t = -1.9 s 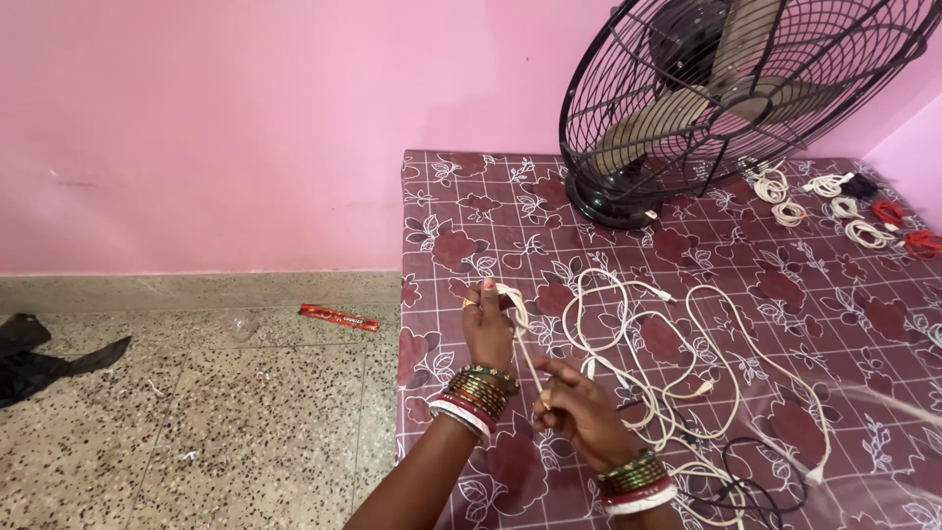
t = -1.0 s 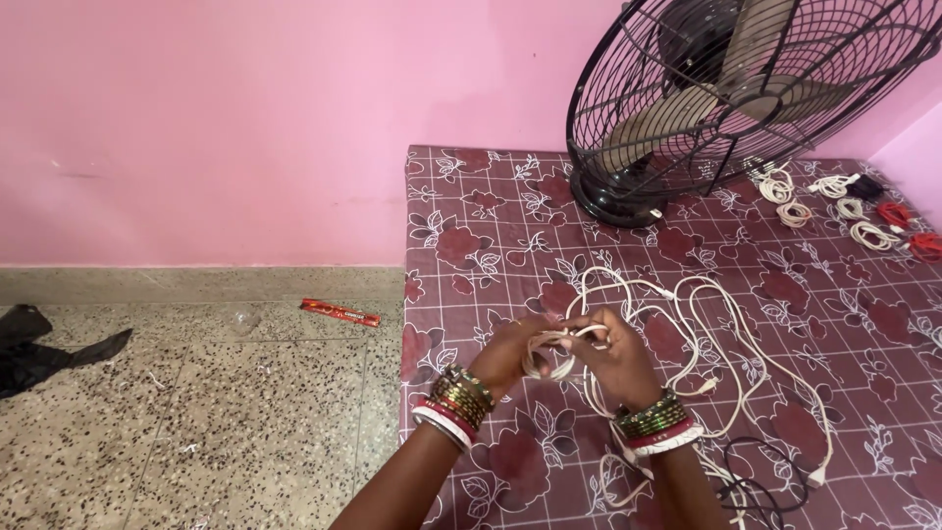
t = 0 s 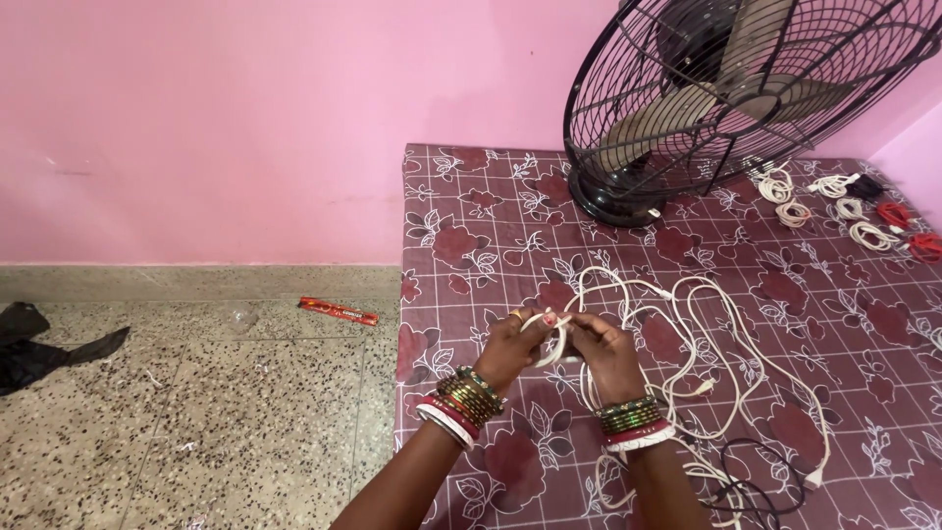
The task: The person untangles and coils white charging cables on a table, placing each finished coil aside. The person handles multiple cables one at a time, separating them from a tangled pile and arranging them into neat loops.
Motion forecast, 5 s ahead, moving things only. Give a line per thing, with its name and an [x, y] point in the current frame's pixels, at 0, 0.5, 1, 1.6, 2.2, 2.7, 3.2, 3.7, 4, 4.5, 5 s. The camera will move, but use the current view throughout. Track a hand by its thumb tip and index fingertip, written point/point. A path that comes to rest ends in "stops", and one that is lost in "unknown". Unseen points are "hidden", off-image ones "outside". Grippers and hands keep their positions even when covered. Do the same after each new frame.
thin white charging cable: [548, 339] [553, 327] [545, 327] [538, 328] [550, 339] [550, 340] [560, 346] [556, 352] [550, 355] [547, 342] [603, 320]
left hand: [549, 318]/[553, 326] [551, 312]/[557, 316] [548, 310]/[553, 315] [539, 309]/[541, 320] [553, 320]/[557, 327] [552, 324]/[559, 328] [551, 326]/[560, 328] [541, 332]/[553, 323] [536, 334]/[547, 324] [537, 341]/[537, 317] [591, 314]/[588, 306]
right hand: [573, 328]/[564, 321] [557, 350]/[586, 304] [551, 340]/[554, 328] [545, 341]/[560, 314] [565, 355]/[568, 327] [553, 345]/[560, 328] [577, 344]/[603, 331] [572, 350]/[571, 357] [576, 348]/[566, 356] [579, 338]/[569, 339] [631, 320]/[623, 318]

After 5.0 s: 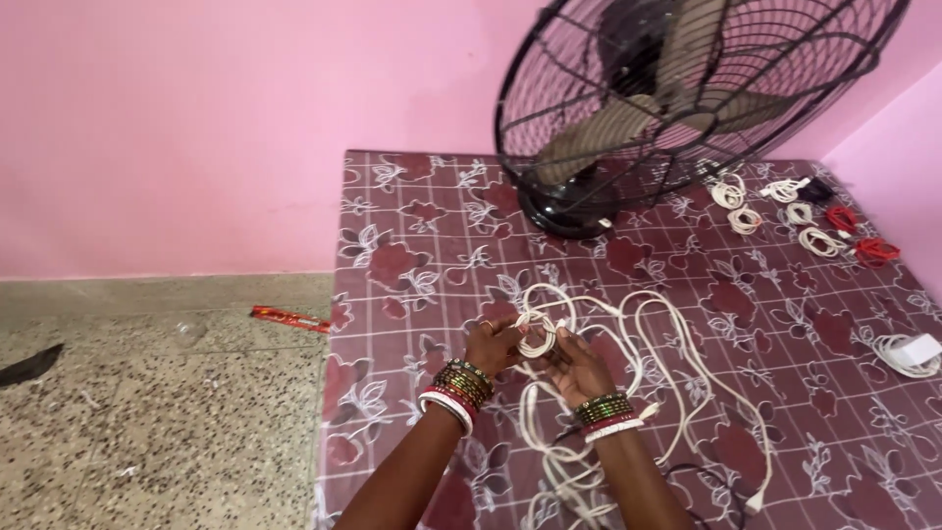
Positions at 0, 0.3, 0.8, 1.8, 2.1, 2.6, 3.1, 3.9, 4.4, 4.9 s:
thin white charging cable: [536, 334] [586, 303] [657, 265] [709, 217] stops
thick white charging cable: [552, 317] [552, 317] [552, 317] [552, 317] [552, 317] [552, 317] [552, 317] [514, 330] [513, 337] [498, 332]
left hand: [523, 328]/[523, 319] [579, 315]/[570, 298] [633, 305]/[644, 266] [691, 265]/[690, 229] [692, 262]/[687, 224] [687, 264]/[681, 228] [658, 291]/[659, 269] [576, 337]/[578, 327] [528, 325]/[522, 307] [487, 283]/[500, 292]
right hand: [562, 334]/[555, 332] [605, 309]/[603, 311] [667, 281]/[659, 283] [711, 235]/[719, 232] [708, 233]/[707, 225] [701, 228]/[712, 227] [659, 284]/[652, 272] [598, 322]/[592, 327] [547, 332]/[549, 332] [495, 349]/[502, 354]

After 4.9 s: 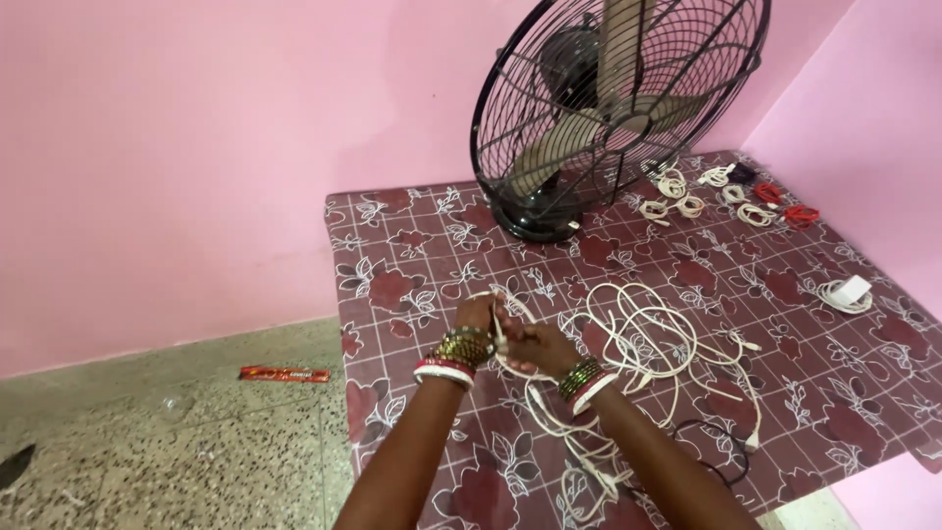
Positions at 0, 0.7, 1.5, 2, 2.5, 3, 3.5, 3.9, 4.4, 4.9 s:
thick white charging cable: [508, 331] [513, 277] [519, 231] [522, 281] [533, 234] [518, 245] [527, 265] [535, 247] [531, 243] [478, 292]
left hand: [491, 290]/[503, 296] [488, 207]/[492, 231] [361, 149]/[368, 175] [486, 225]/[490, 246] [437, 219]/[435, 248] [498, 232]/[494, 261] [482, 261]/[470, 292] [499, 225]/[494, 257] [459, 225]/[462, 251] [528, 246]/[524, 279]
right hand: [508, 348]/[514, 352] [513, 251]/[512, 257] [544, 263]/[552, 272] [512, 239]/[514, 204] [531, 220]/[547, 248] [521, 236]/[532, 264] [557, 253]/[579, 277] [561, 246]/[573, 273] [591, 239]/[599, 265] [543, 246]/[551, 269]

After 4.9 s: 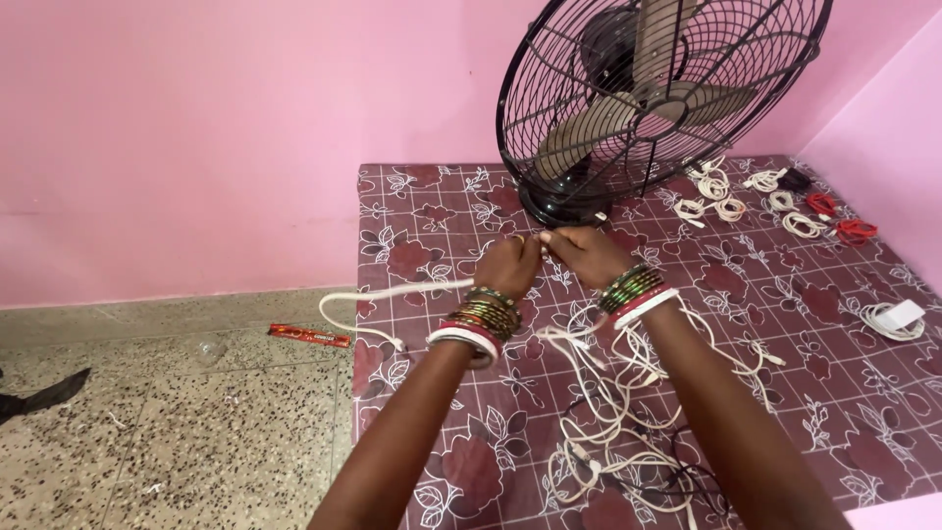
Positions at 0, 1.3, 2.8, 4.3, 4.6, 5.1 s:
thick white charging cable: [486, 277] [503, 221] [541, 252] [490, 303] [485, 308] [506, 330]
left hand: [535, 234]/[529, 267] [482, 214]/[474, 240] [549, 260]/[542, 272] [475, 237]/[485, 229] [474, 247]/[484, 238] [494, 291]/[508, 299]
right hand: [549, 234]/[557, 259] [612, 233]/[626, 263] [574, 255]/[559, 264] [494, 320]/[489, 312] [489, 324]/[491, 322] [513, 299]/[513, 297]

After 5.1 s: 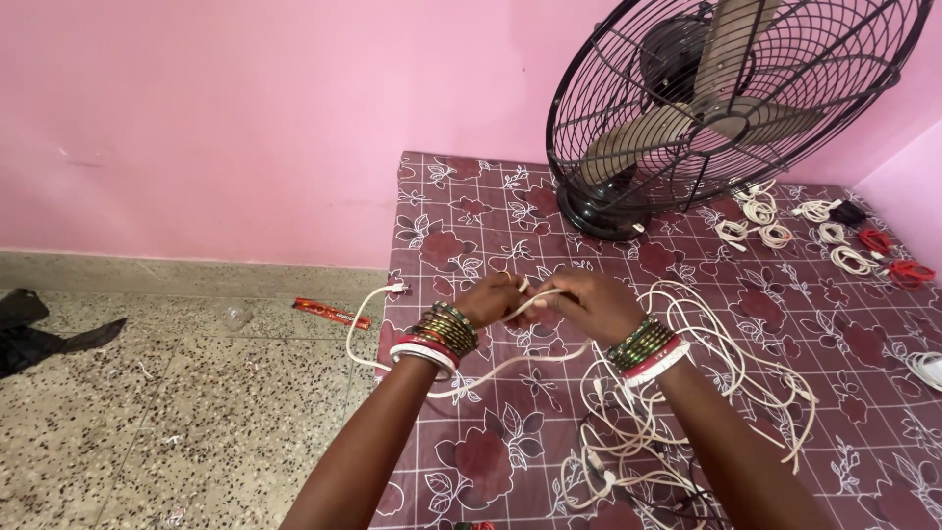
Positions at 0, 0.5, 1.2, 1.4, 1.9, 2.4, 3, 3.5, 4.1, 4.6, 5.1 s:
thick white charging cable: [530, 331] [540, 333] [544, 333] [543, 332] [541, 329] [530, 315] [498, 309] [519, 309] [537, 318] [526, 298] [501, 290]
left hand: [521, 290]/[534, 300] [537, 277]/[535, 309] [541, 277]/[542, 307] [542, 278]/[547, 306] [544, 292]/[544, 318] [510, 265]/[532, 270] [490, 263]/[502, 261] [519, 299]/[510, 304] [539, 304]/[534, 329] [514, 268]/[538, 287] [482, 255]/[502, 256]
right hand: [542, 301]/[541, 299] [551, 288]/[543, 289] [559, 286]/[553, 291] [558, 288]/[552, 291] [565, 291]/[558, 292] [543, 312]/[535, 300] [511, 337]/[512, 331] [543, 323]/[549, 328] [557, 303]/[549, 299] [545, 297]/[533, 292] [515, 322]/[516, 319]

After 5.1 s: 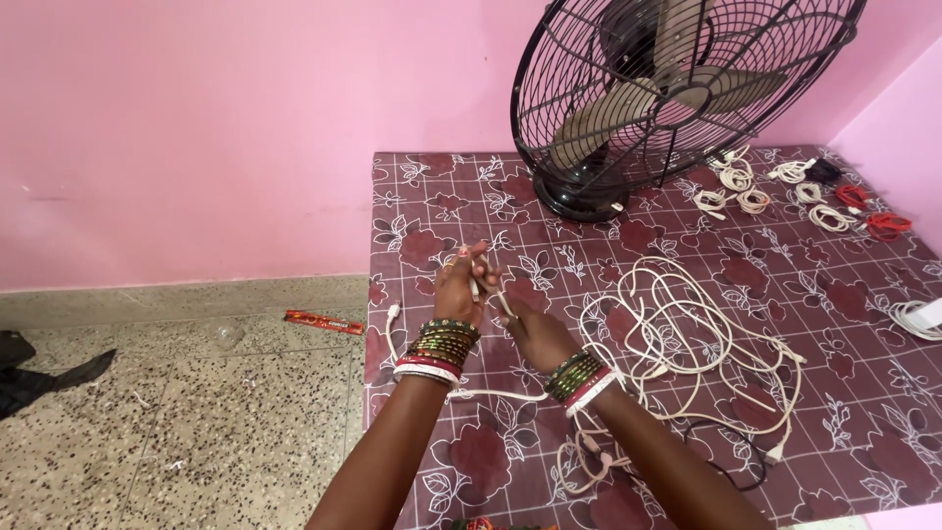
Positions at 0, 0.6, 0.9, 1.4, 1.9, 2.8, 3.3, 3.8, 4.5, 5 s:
thick white charging cable: [486, 283] [490, 287] [517, 309] [521, 308] [508, 298] [486, 287] [527, 329] [522, 311] [481, 282] [471, 286]
left hand: [463, 249]/[484, 248] [493, 269]/[494, 284] [516, 296]/[515, 314] [516, 277]/[528, 303] [485, 265]/[506, 276] [490, 270]/[497, 278] [526, 301]/[540, 333] [503, 284]/[513, 304] [452, 256]/[470, 264] [456, 254]/[470, 261]
right hand: [503, 313]/[504, 310] [515, 316]/[513, 316] [535, 305]/[538, 303] [540, 281]/[531, 284] [531, 278]/[507, 283] [513, 323]/[521, 327] [547, 306]/[551, 305] [545, 288]/[533, 305] [530, 343]/[517, 318] [509, 362]/[505, 357]

